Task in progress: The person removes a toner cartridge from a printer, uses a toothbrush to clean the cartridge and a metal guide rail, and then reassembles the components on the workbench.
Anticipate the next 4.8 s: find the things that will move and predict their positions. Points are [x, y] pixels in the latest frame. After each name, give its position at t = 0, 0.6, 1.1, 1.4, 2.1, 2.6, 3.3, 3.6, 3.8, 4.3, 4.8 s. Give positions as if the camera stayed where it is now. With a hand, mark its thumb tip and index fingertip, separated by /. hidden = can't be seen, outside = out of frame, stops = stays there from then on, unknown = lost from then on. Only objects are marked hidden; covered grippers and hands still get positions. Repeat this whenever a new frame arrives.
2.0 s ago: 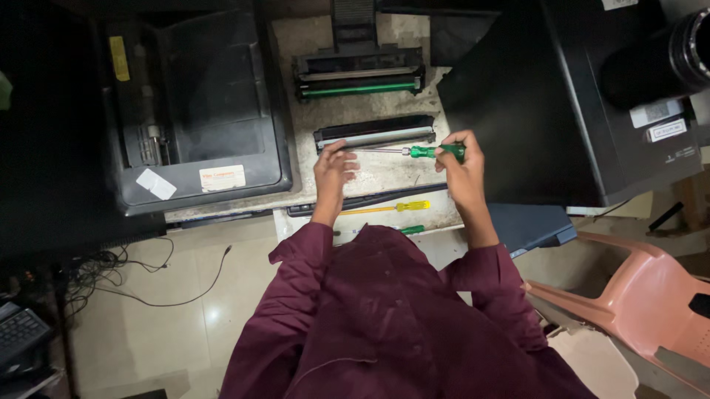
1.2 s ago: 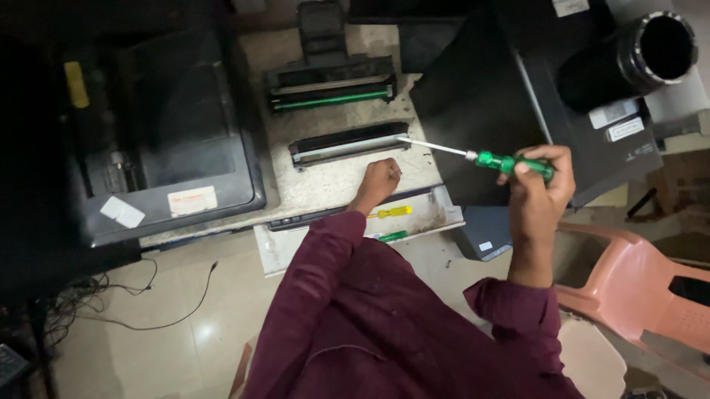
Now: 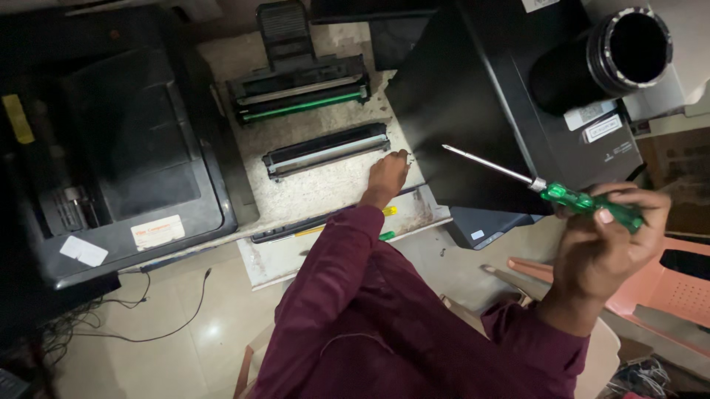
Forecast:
green-handled Phillips screwdriver: [541, 186] [424, 190] [350, 230] [343, 234] [333, 241] stops
left hand: [408, 166]/[403, 160] [324, 183]/[324, 177] [298, 247]/[300, 243] [290, 252]/[292, 249] [287, 217]/[288, 212] [301, 168]/[296, 155] [278, 176]/[265, 167] stops
right hand: [603, 212]/[614, 209] [466, 197]/[481, 189] [376, 223]/[377, 215] [375, 233]/[372, 221] [351, 197]/[350, 193] [339, 160]/[338, 143] [374, 141]/[381, 131] [374, 149]/[382, 137] [374, 153]/[384, 139] [374, 155]/[382, 138] [372, 240]/[371, 235]

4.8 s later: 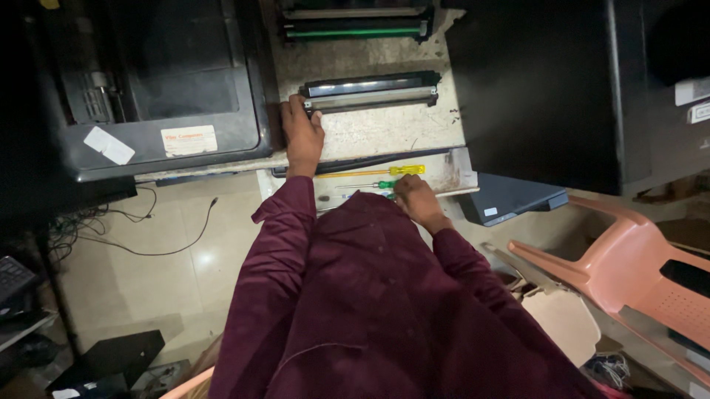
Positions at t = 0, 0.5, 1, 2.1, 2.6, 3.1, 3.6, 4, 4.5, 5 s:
green-handled flat screwdriver: [388, 196] [384, 197] [391, 199] [453, 157] [442, 152] [429, 154] [423, 146] [423, 143] [430, 142] [430, 142]
long metal blade rail: [371, 99] [371, 99] [371, 99] [371, 99] [371, 99] [371, 99] [374, 87] [374, 84] [376, 85] [379, 65]
left hand: [317, 114]/[303, 99] [315, 113]/[303, 98] [317, 112]/[303, 97] [365, 102]/[365, 72] [364, 103]/[368, 70] [366, 103]/[368, 71] [366, 103]/[368, 74] [364, 101]/[367, 77] [377, 95]/[379, 81] [371, 81]/[366, 62]
right hand: [398, 197]/[397, 192] [397, 201]/[395, 194] [412, 199]/[412, 190] [459, 182]/[463, 171] [454, 179]/[453, 164] [439, 189]/[440, 169] [428, 186]/[430, 161] [426, 179]/[428, 151] stops

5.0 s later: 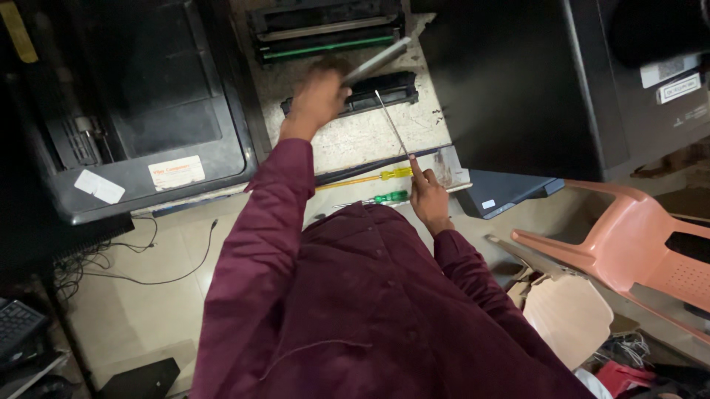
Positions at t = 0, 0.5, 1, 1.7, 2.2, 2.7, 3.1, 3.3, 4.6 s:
green-handled flat screwdriver: [405, 150] [404, 148] [402, 147] [397, 139] [398, 141] [402, 148] [403, 149] [403, 149] [429, 181]
long metal blade rail: [353, 75] [307, 56] [282, 59] [293, 135] [286, 143] [254, 123] [220, 110] [245, 111] [331, 71]
left hand: [348, 92]/[341, 73] [303, 83]/[296, 61] [287, 81]/[274, 55] [330, 147]/[319, 121] [328, 155]/[318, 126] [281, 127]/[265, 106] [236, 109]/[217, 95] [265, 108]/[251, 92] [320, 62]/[317, 60]
right hand: [415, 182]/[413, 156] [415, 180]/[413, 154] [415, 180]/[412, 153] [413, 180]/[411, 160] [413, 180]/[412, 167] [414, 181]/[412, 154] [415, 181]/[413, 154] [415, 183]/[412, 154] [436, 198]/[434, 188]

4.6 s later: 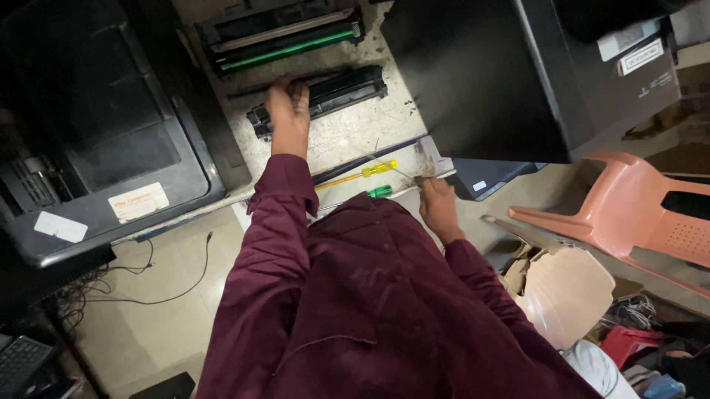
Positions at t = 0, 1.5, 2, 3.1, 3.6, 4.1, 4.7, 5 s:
green-handled flat screwdriver: [408, 177] [368, 187] [348, 198] stops
black toner cartridge housing: [321, 100] [322, 104] [328, 115] [314, 130] [297, 134] [270, 137] [265, 145] [289, 144]
long metal blade rail: [291, 82] [186, 133] stops
white and blue toothbrush: hidden hidden hidden hidden hidden [388, 176] [392, 173] [368, 179]
left hand: [287, 71]/[284, 68] [324, 115]/[314, 83] [325, 116]/[320, 84] [296, 116]/[322, 108] [285, 120]/[304, 93] [236, 118]/[282, 92] [225, 119]/[291, 104] [255, 126]/[313, 114]
right hand: [422, 192]/[418, 182] [386, 197]/[384, 190] [355, 212]/[348, 206] [344, 207]/[336, 189] [325, 191]/[315, 167] [400, 184]/[391, 177] [409, 177]/[404, 171] [378, 183]/[361, 176]

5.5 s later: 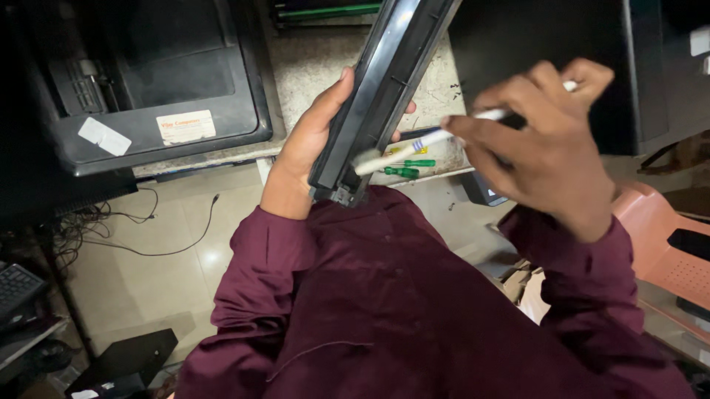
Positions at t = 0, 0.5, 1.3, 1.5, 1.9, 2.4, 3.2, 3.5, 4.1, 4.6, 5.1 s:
black toner cartridge housing: [386, 89] [385, 85] [387, 89] [386, 87] [416, 93] [430, 98] [427, 89] [426, 88] [406, 101] [397, 107] [383, 112]
white and blue toothbrush: [455, 131] [434, 145] [483, 60] [463, 92] [430, 145] [438, 142] [415, 149] [445, 128] [531, 43] [572, 15] outside
left hand: [342, 70]/[390, 69] [341, 68]/[394, 65] [344, 78]/[383, 45] [351, 81]/[385, 51] [388, 93]/[412, 65] [409, 99]/[432, 70] [397, 95]/[422, 66] [396, 96]/[421, 61] [375, 108]/[403, 73] [377, 118]/[403, 69] [364, 122]/[391, 72]
right hand: [463, 137]/[458, 127] [447, 151]/[442, 142] [513, 84]/[507, 64] [480, 107]/[476, 95] [456, 142]/[438, 132] [452, 146]/[433, 140] [453, 130]/[424, 137] [484, 112]/[460, 116] [579, 51]/[558, 29] [630, 19]/outside outside

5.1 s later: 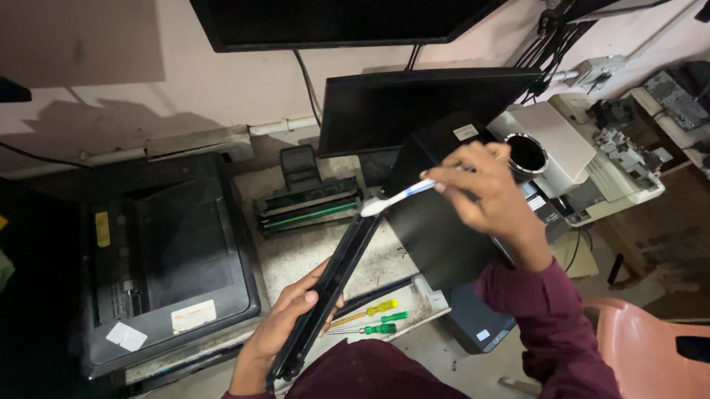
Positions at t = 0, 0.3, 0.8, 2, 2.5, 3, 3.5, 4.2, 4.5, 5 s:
black toner cartridge housing: [332, 283] [330, 278] [326, 282] [306, 266] [291, 239] [287, 219] [277, 204] [274, 188] [285, 187] [296, 197]
white and blue toothbrush: [419, 187] [419, 185] [435, 179] [391, 229] [360, 319] [365, 292] [379, 269] [379, 250] [383, 249] [384, 236]
left hand: [318, 291]/[334, 257] [311, 287]/[334, 255] [295, 292]/[337, 277] [269, 270]/[326, 262] [260, 239]/[310, 238] [255, 208]/[297, 206] [246, 194]/[288, 195] [242, 179]/[280, 172] [254, 176]/[294, 173] [263, 184]/[315, 189]
right hand: [441, 185]/[430, 175] [443, 186]/[432, 175] [459, 184]/[450, 172] [407, 234]/[395, 223] [381, 310]/[370, 301] [387, 294]/[376, 281] [387, 270]/[380, 259] [389, 256]/[384, 246] [387, 253]/[383, 240] [397, 241]/[395, 231]

